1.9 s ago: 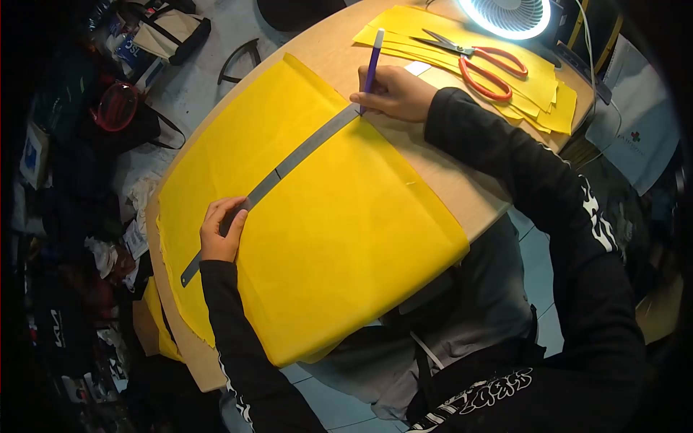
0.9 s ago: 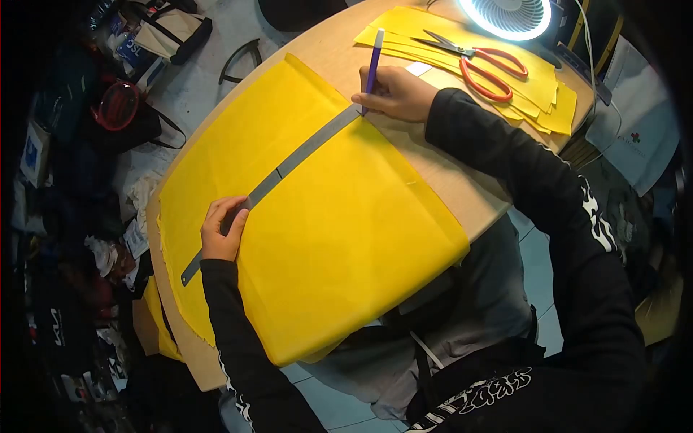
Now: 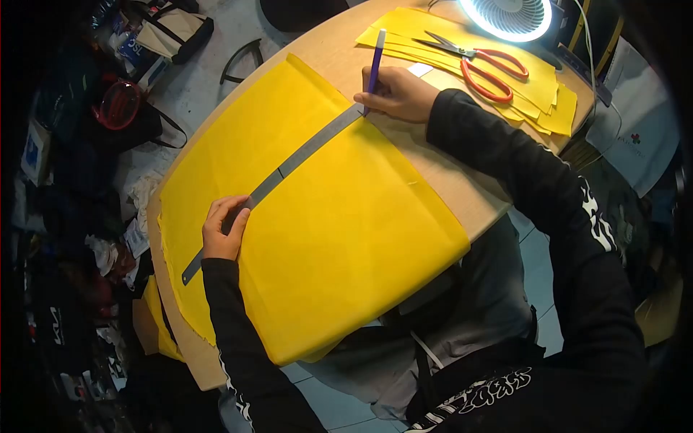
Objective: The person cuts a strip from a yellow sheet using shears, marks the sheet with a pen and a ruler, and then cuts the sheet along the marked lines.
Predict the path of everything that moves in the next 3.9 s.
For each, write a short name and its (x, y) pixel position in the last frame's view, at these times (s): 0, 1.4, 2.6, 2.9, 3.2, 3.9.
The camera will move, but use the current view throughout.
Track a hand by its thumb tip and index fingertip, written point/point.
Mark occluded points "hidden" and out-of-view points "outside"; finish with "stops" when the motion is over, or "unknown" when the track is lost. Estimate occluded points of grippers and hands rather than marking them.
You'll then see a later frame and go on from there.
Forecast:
purple pen with white end: (375, 71) (374, 73) (374, 74) (335, 131) (302, 147) (295, 146)
right hand: (356, 100)/(368, 99) (356, 101)/(369, 100) (345, 96)/(347, 97) (300, 156)/(305, 150) (279, 175)/(286, 169) (279, 178)/(290, 172)

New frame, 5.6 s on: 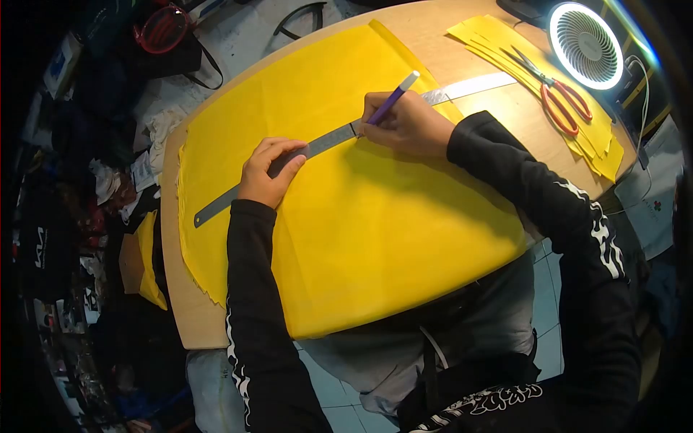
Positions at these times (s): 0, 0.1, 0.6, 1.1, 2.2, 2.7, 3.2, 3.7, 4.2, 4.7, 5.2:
long steel ruler: (352, 129) (352, 129) (353, 129) (353, 129) (360, 127) (363, 127) (360, 123) (338, 103) (306, 100) (312, 121) (330, 137)
purple pen with white end: (389, 104) (389, 104) (389, 104) (389, 104) (514, 16) (527, 18) (523, 21) (516, 22) (423, 110) (417, 110) (417, 106)
right hand: (362, 133)/(377, 130) (362, 134)/(377, 131) (363, 133)/(376, 130) (361, 132)/(374, 129) (487, 4)/(478, 4) (496, 1)/(488, 2) (493, 5)/(487, 9) (486, 9)/(480, 12) (410, 102)/(412, 88) (413, 101)/(411, 84) (411, 99)/(411, 81)

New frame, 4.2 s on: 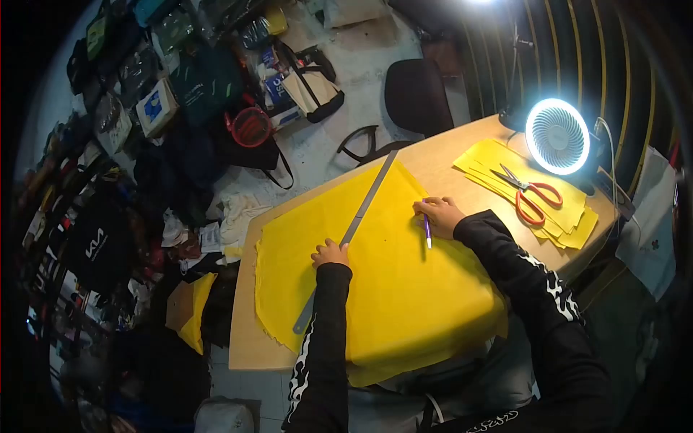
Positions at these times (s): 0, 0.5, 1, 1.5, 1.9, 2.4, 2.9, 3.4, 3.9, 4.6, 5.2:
large yellow sheet: (374, 268) (374, 268) (374, 268) (374, 268) (374, 268) (375, 266) (379, 257) (386, 261) stops
long steel ruler: (356, 221) (358, 235) (366, 245) (385, 261) (386, 260) (376, 244) (376, 244) (377, 234) hidden hidden (387, 231)
purple pen with white end: (427, 228) (424, 228) (424, 226) (423, 225) (424, 225) (422, 225) (422, 209) stops
left hand: (345, 246)/(327, 246) (378, 260)/(357, 254) (387, 271)/(370, 255) (402, 309)/(387, 284) (402, 309)/(388, 284) (351, 278)/(335, 261) (352, 257)/(338, 242) (381, 259)/(370, 234) unknown
right hand: (418, 224)/(420, 214) (421, 223)/(420, 211) (420, 221)/(421, 209) (420, 221)/(422, 209) (419, 222)/(422, 210) (415, 227)/(424, 204) (414, 210)/(423, 188) stops

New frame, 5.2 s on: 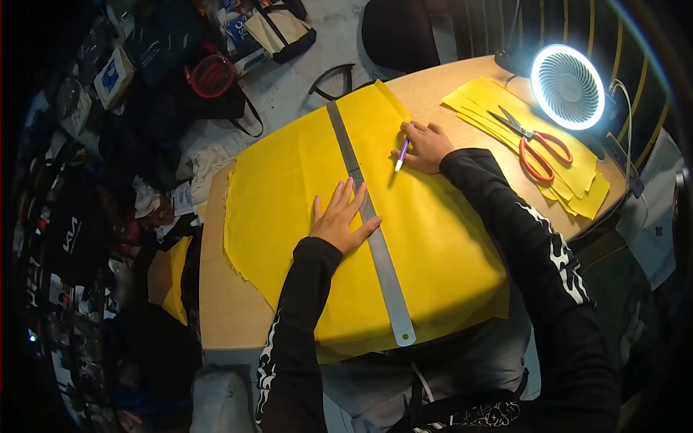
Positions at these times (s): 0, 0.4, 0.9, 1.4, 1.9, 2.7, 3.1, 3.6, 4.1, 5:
long steel ruler: (358, 182) (362, 181) (367, 180) hidden hidden hidden hidden (355, 181) (340, 161) (338, 157)
purple pen with white end: (403, 153) (405, 151) (405, 150) (427, 126) (430, 123) (431, 122) (431, 121) (445, 94) (348, 87) (347, 93)
right hand: (393, 153)/(407, 128) (396, 155)/(407, 130) (397, 155)/(407, 131) (415, 125)/(419, 116) (416, 121)/(420, 116) (416, 117)/(420, 116) (415, 116)/(420, 116) (418, 80)/(411, 91) (335, 93)/(343, 95) (338, 92)/(343, 95)

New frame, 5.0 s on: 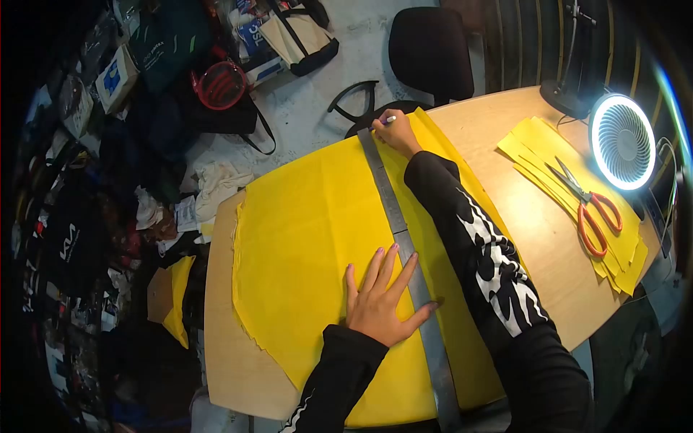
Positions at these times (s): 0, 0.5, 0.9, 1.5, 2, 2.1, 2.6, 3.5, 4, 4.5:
long steel ruler: (406, 246) (405, 245) (406, 250) (408, 258) (410, 259) (411, 259) hidden hidden (412, 258) (409, 251)
purple pen with white end: (384, 123) (385, 128) (397, 148) (451, 245) (494, 347) (497, 357) (508, 384) (511, 390) (502, 371) (435, 215)
right hand: (373, 120)/(379, 125) (374, 124)/(379, 129) (387, 146)/(392, 152) (439, 243)/(445, 248) (480, 352)/(487, 351) (483, 361)/(491, 360) (496, 392)/(503, 387) (497, 405)/(503, 396) (490, 382)/(493, 379) (423, 218)/(434, 226)

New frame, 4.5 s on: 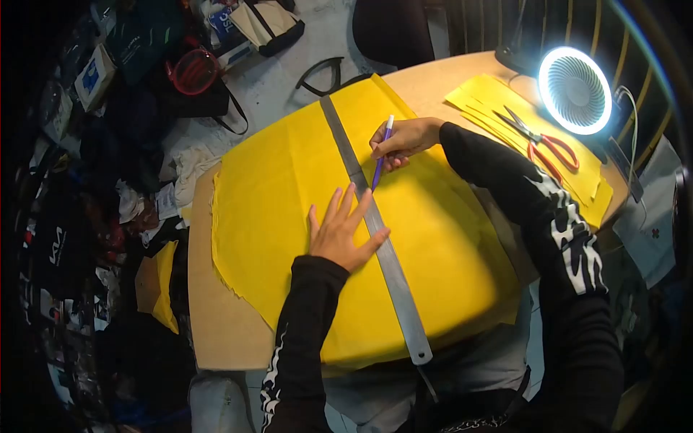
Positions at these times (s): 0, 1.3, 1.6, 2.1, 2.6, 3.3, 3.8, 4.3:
long steel ruler: (361, 184) (355, 178) (358, 185) (351, 194) (292, 221) (231, 251) (226, 251) (221, 268)
purple pen with white end: (382, 153) (365, 61) (431, 115) (443, 171) (441, 168) (448, 160) (446, 165) (469, 153)
left hand: (385, 234)/(366, 194) (386, 233)/(366, 191) (388, 238)/(365, 193) (368, 242)/(347, 198) unknown
right hand: (372, 156)/(383, 162) (356, 55)/(353, 58) (420, 118)/(410, 112) (451, 185)/(439, 173) (449, 185)/(439, 171) (455, 177)/(447, 164) (446, 208)/(447, 168) (462, 195)/(471, 152)

